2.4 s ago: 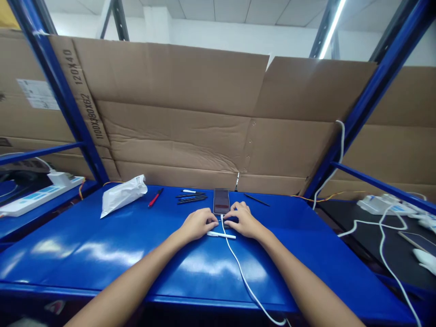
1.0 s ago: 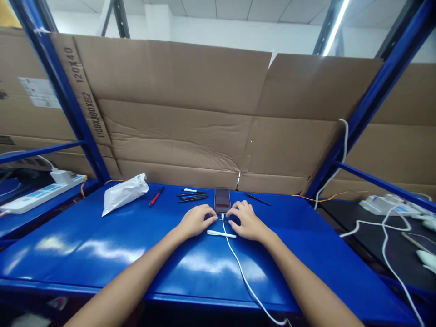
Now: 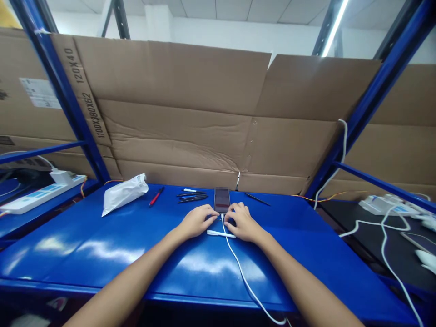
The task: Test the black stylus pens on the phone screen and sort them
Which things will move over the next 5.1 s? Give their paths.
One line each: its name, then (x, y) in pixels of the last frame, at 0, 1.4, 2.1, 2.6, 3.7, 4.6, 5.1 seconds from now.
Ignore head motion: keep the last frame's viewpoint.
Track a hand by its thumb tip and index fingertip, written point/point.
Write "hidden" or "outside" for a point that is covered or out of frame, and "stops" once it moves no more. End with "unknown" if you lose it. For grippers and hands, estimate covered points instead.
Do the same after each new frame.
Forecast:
left hand: (216, 217)/(220, 217) (218, 217)/(220, 216) (219, 220)/(221, 219) (212, 221)/(214, 219) (207, 213)/(206, 215) stops
right hand: (226, 223)/(226, 223) (226, 219)/(222, 212) (225, 216)/(222, 213) (227, 223)/(229, 218) (228, 218)/(227, 219) (227, 216)/(226, 218) (227, 216)/(226, 215)

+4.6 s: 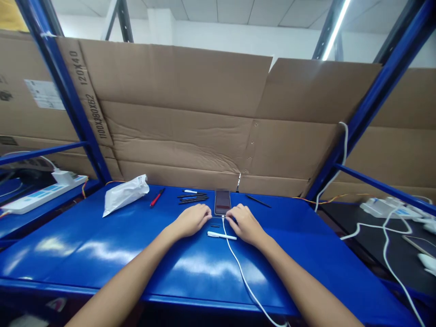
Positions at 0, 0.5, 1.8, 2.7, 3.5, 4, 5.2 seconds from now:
white pen with black end: (222, 235) (222, 235) (222, 235) (222, 235) (223, 236) (217, 219) (214, 219)
left hand: (210, 215)/(210, 217) (211, 216)/(210, 217) (214, 225)/(214, 225) (214, 225)/(214, 226) (215, 236)/(216, 229) (213, 221)/(212, 221) (209, 222)/(206, 223)
right hand: (228, 217)/(227, 219) (228, 217)/(226, 216) (231, 225)/(231, 224) (230, 225)/(230, 224) (233, 221)/(232, 220) (233, 218)/(231, 218) (223, 228)/(222, 229)

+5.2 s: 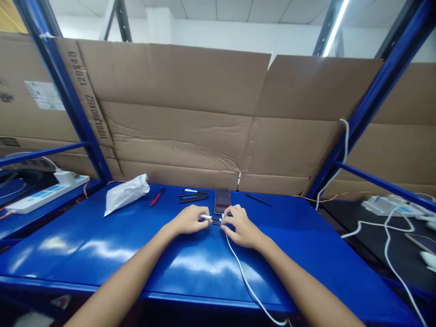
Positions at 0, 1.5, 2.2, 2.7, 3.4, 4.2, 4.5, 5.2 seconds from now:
left hand: (210, 221)/(206, 221) (220, 216)/(216, 222) (220, 216)/(213, 223) (221, 219)/(212, 224) (215, 221)/(214, 222) (216, 216)/(215, 218) (218, 219)/(217, 218) (213, 216)/(211, 217)
right hand: (223, 227)/(222, 228) (222, 221)/(218, 216) (229, 208)/(231, 206) (227, 210)/(229, 209) (226, 214)/(225, 213) (226, 220)/(223, 213) (228, 217)/(228, 219) (238, 210)/(238, 214)

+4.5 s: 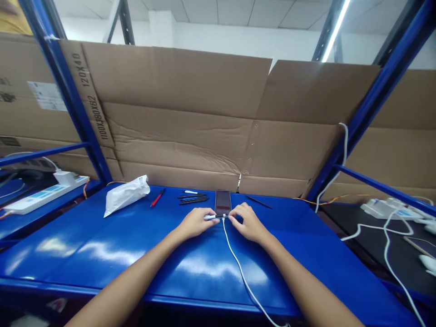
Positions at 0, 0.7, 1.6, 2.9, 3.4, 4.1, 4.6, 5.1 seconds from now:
right hand: (228, 218)/(228, 220) (238, 212)/(239, 216) (242, 212)/(243, 217) (233, 217)/(232, 218) (238, 218)/(234, 219) (233, 213)/(231, 212) (232, 212)/(235, 223) (229, 216)/(231, 219)

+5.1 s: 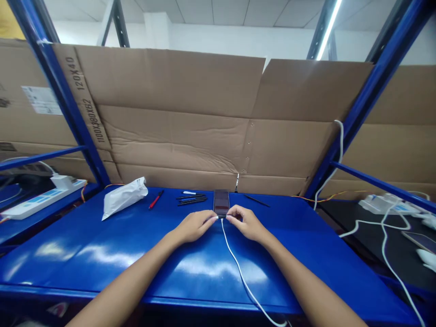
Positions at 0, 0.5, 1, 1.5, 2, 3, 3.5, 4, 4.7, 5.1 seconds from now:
white pen with black end: (217, 217) (217, 216) (218, 219) (215, 217) (215, 217) (217, 207) (216, 211) (215, 210) (218, 208) (251, 197)
left hand: (216, 219)/(218, 222) (218, 218)/(219, 221) (217, 223)/(222, 222) (215, 218)/(221, 219) (216, 218)/(223, 220) (211, 207)/(212, 201) (212, 204)/(211, 193) (212, 202)/(209, 190) (213, 204)/(211, 192) (191, 205)/(191, 200)
right hand: (227, 216)/(229, 219) (229, 210)/(228, 217) (227, 215)/(230, 223) (229, 215)/(228, 215) (226, 216)/(227, 218) (232, 205)/(232, 220) (226, 212)/(228, 230) (225, 213)/(227, 232) (227, 210)/(229, 221) (259, 198)/(258, 203)

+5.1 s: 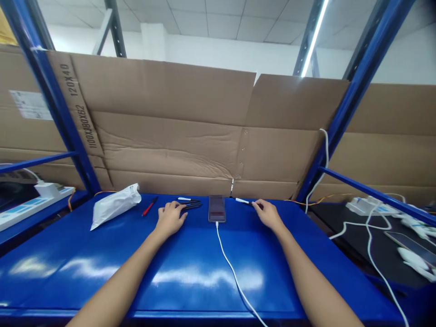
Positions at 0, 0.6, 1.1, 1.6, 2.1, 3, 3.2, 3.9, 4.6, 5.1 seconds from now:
black stylus pen: (189, 208) (188, 209) (213, 222) (218, 223) (217, 224) (217, 224) (216, 224) (215, 222) (211, 222) (212, 226)
left hand: (186, 211)/(186, 206) (183, 209)/(181, 211) (207, 219)/(207, 224) (211, 228)/(217, 224) (212, 228)/(215, 225) (211, 224)/(215, 227) (211, 222)/(209, 233) (209, 222)/(211, 227) (210, 224)/(209, 227) (206, 228)/(204, 229)
right hand: (253, 202)/(252, 207) (257, 207)/(256, 208) (221, 224)/(219, 222) (223, 219)/(226, 231) (223, 220)/(227, 231) (221, 226)/(223, 227) (221, 226)/(222, 226) (223, 224)/(221, 224) (225, 220)/(223, 224) (224, 226)/(223, 231)

